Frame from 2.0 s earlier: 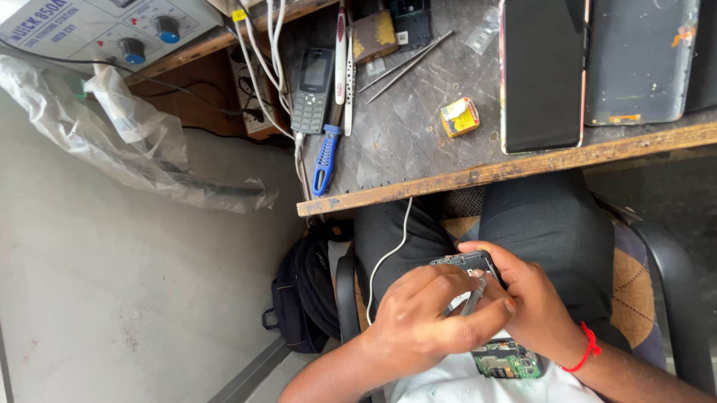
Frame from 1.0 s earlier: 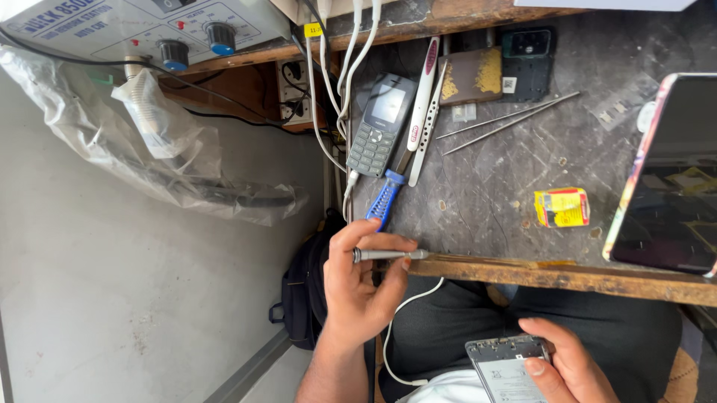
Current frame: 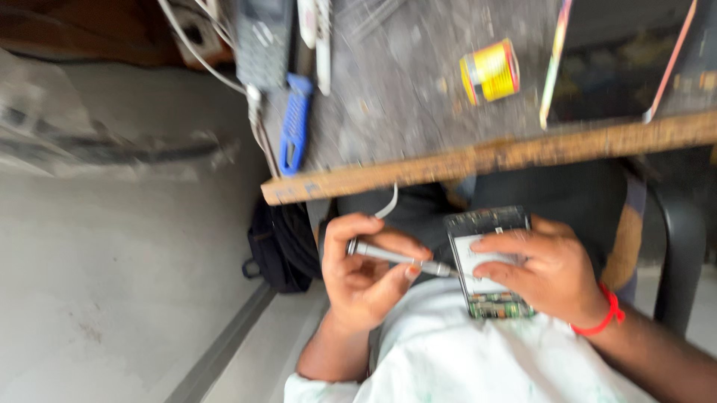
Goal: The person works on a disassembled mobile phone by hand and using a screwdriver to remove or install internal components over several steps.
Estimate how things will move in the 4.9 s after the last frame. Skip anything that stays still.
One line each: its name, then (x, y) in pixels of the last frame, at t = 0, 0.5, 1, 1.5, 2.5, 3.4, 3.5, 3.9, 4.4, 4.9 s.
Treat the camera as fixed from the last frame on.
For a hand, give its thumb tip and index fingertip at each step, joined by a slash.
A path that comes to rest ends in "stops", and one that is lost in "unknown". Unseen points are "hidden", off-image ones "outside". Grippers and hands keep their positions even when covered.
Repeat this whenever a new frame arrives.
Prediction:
disassembled smartphone: (493, 263) (511, 308) (513, 308) (512, 302) stops
silver precision screwdriver: (406, 260) (424, 300) (423, 308) (440, 339) (464, 330) (479, 328) (479, 329) (479, 334) hidden hidden
left hand: (410, 268)/(375, 225) (429, 304)/(393, 264) (433, 311)/(397, 277) (466, 331)/(430, 328) (475, 327)/(442, 356) (505, 342)/(498, 349) (489, 342)/(494, 349) (504, 351)/(503, 350) (493, 343)/(497, 349) (497, 341)/(493, 349)
right hand: (478, 272)/(480, 246) (494, 327)/(494, 301) (498, 315)/(498, 305) (494, 305)/(496, 292) (513, 266)/(521, 254) (508, 259)/(518, 248) stops

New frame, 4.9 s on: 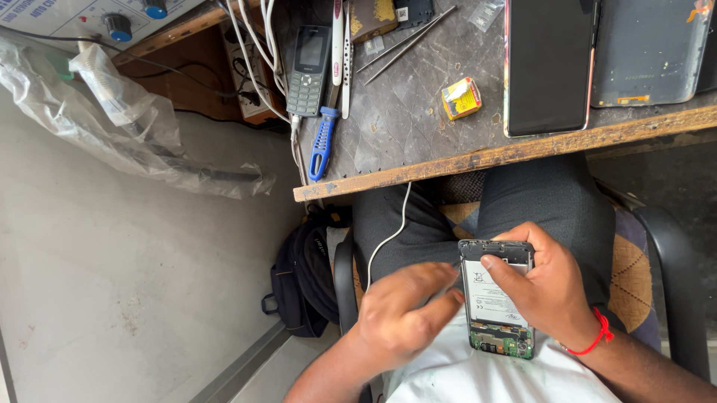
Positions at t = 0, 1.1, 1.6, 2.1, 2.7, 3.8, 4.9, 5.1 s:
disassembled smartphone: (497, 298) (485, 293) (468, 282) (472, 280) (484, 291) (493, 289) (542, 273) (521, 276)
silver precision screwdriver: hidden (302, 196) (297, 188) (280, 189) (284, 195) (324, 222) (287, 196) (273, 195)
left hand: (465, 300)/(457, 295) (318, 195)/(272, 178) (302, 183)/(270, 164) (292, 180)/(265, 169) (297, 181)/(271, 173) (329, 215)/(308, 200) (300, 198)/(257, 185) (289, 192)/(251, 177)
right hand: (487, 260)/(496, 251) (487, 272)/(490, 232) (465, 279)/(461, 264) (465, 276)/(462, 262) (474, 287)/(471, 273) (481, 278)/(479, 266) (540, 277)/(541, 266) (528, 294)/(516, 283)

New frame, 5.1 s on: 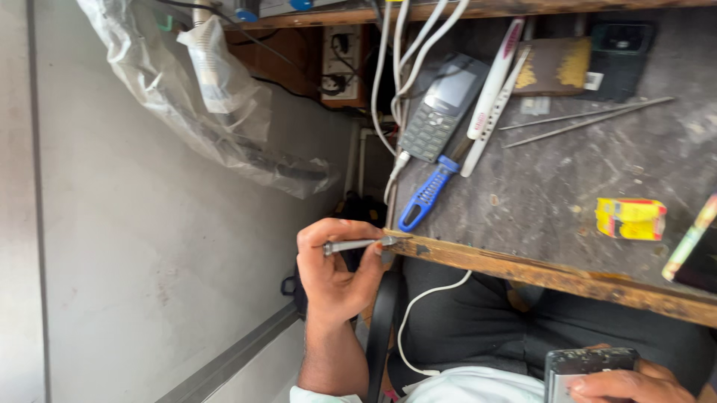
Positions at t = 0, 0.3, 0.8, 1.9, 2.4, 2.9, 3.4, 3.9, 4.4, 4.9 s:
disassembled smartphone: (588, 381) (591, 368) (588, 366) outside outside stops
silver precision screwdriver: (363, 244) (357, 237) (358, 244) (500, 365) (499, 365) outside outside outside outside outside
left hand: (379, 241)/(345, 221) (375, 228)/(345, 220) (370, 242)/(345, 227) (508, 371)/(472, 337) (507, 369)/(472, 336) outside outside outside outside outside
right hand: outside/(580, 387) (604, 391)/(588, 373) (600, 386)/(585, 367) (558, 392)/(587, 347) (563, 399)/(582, 367) (566, 394)/(582, 371) (560, 397)/(582, 374) (560, 398)/(582, 374) (558, 395)/(583, 369) (560, 388)/(583, 359)

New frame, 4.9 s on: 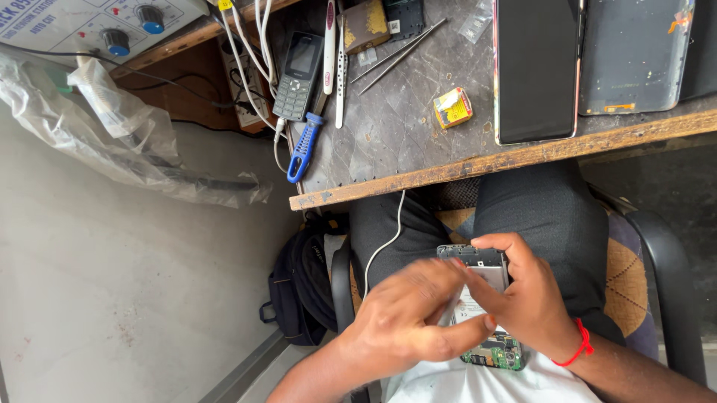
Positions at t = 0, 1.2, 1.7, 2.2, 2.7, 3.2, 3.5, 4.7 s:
disassembled smartphone: (483, 308) (482, 308) (479, 307) (480, 305) (463, 298) (445, 276) (448, 278) (470, 298)
silver precision screwdriver: (450, 302) (447, 300) (446, 298) (433, 288) (309, 197) (310, 179) (311, 180) (403, 261)
left hand: (466, 326)/(479, 316) (457, 323)/(472, 317) (458, 310)/(479, 311) (447, 308)/(464, 293) (327, 198)/(277, 167) (324, 185)/(291, 149) (326, 186)/(292, 153) (410, 264)/(376, 228)
right hand: (468, 276)/(477, 246) (466, 278)/(475, 247) (463, 277)/(474, 247) (471, 279)/(476, 244) (460, 288)/(465, 257) (445, 281)/(437, 270) (447, 282)/(439, 271) (461, 294)/(457, 280)

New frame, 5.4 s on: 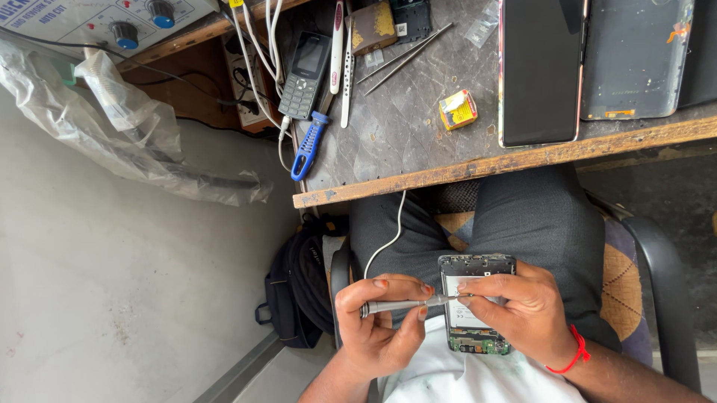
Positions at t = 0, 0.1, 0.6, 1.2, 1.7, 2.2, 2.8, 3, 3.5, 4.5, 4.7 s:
silver precision screwdriver: (408, 303) (408, 304) (416, 286) (416, 298) (431, 282) (438, 280) (445, 282) (443, 281) (437, 280) (407, 294) (407, 294)
left hand: (420, 307)/(382, 281) (421, 307)/(383, 282) (427, 294)/(394, 259) (439, 285)/(403, 284) (454, 281)/(424, 279) (455, 298)/(442, 284) (457, 297)/(457, 287) (453, 296)/(448, 287) (457, 286)/(449, 279) (418, 296)/(391, 273) (419, 295)/(391, 272)
right hand: (466, 298)/(465, 287) (467, 299)/(464, 288) (465, 300)/(462, 287) (458, 290)/(457, 280) (454, 289)/(454, 281) (457, 286)/(456, 278) (458, 287)/(458, 278) (458, 286)/(456, 275) (457, 288)/(455, 278) stops

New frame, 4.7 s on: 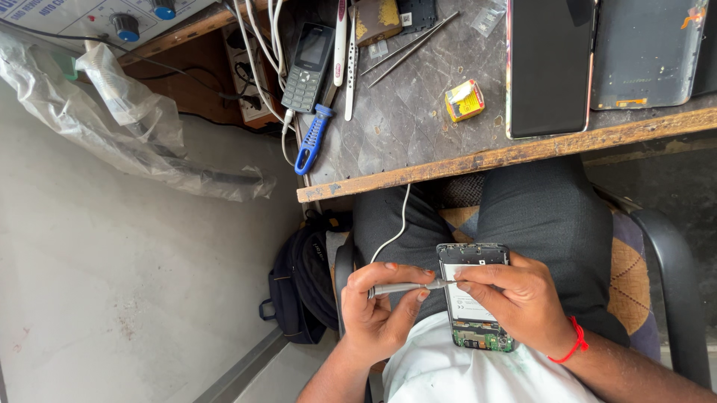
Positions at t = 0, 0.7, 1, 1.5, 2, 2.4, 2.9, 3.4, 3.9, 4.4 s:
disassembled smartphone: (478, 297) (472, 296) (470, 296) (470, 299) (471, 300) (470, 301) (469, 300) (470, 298) (469, 282) (468, 268)
silver precision screwdriver: (410, 287) (454, 276) (462, 275) (469, 284) (464, 274) (460, 266) (454, 271) (463, 259) (416, 261) (373, 262)
left hand: (422, 288)/(394, 264) (468, 277)/(438, 278) (469, 290)/(473, 275) (484, 305)/(492, 294) (472, 294)/(486, 283) (470, 278)/(476, 265) (470, 280)/(481, 267) (471, 292)/(469, 268) (464, 291)/(477, 272) (395, 256)/(361, 231)
right hand: (462, 286)/(461, 274) (456, 291)/(453, 265) (461, 291)/(455, 273) (459, 291)/(457, 284) (458, 289)/(451, 271) (458, 290)/(454, 268) (460, 291)/(452, 272) (457, 289)/(457, 276) (462, 265)/(468, 239) (464, 248)/(466, 203)

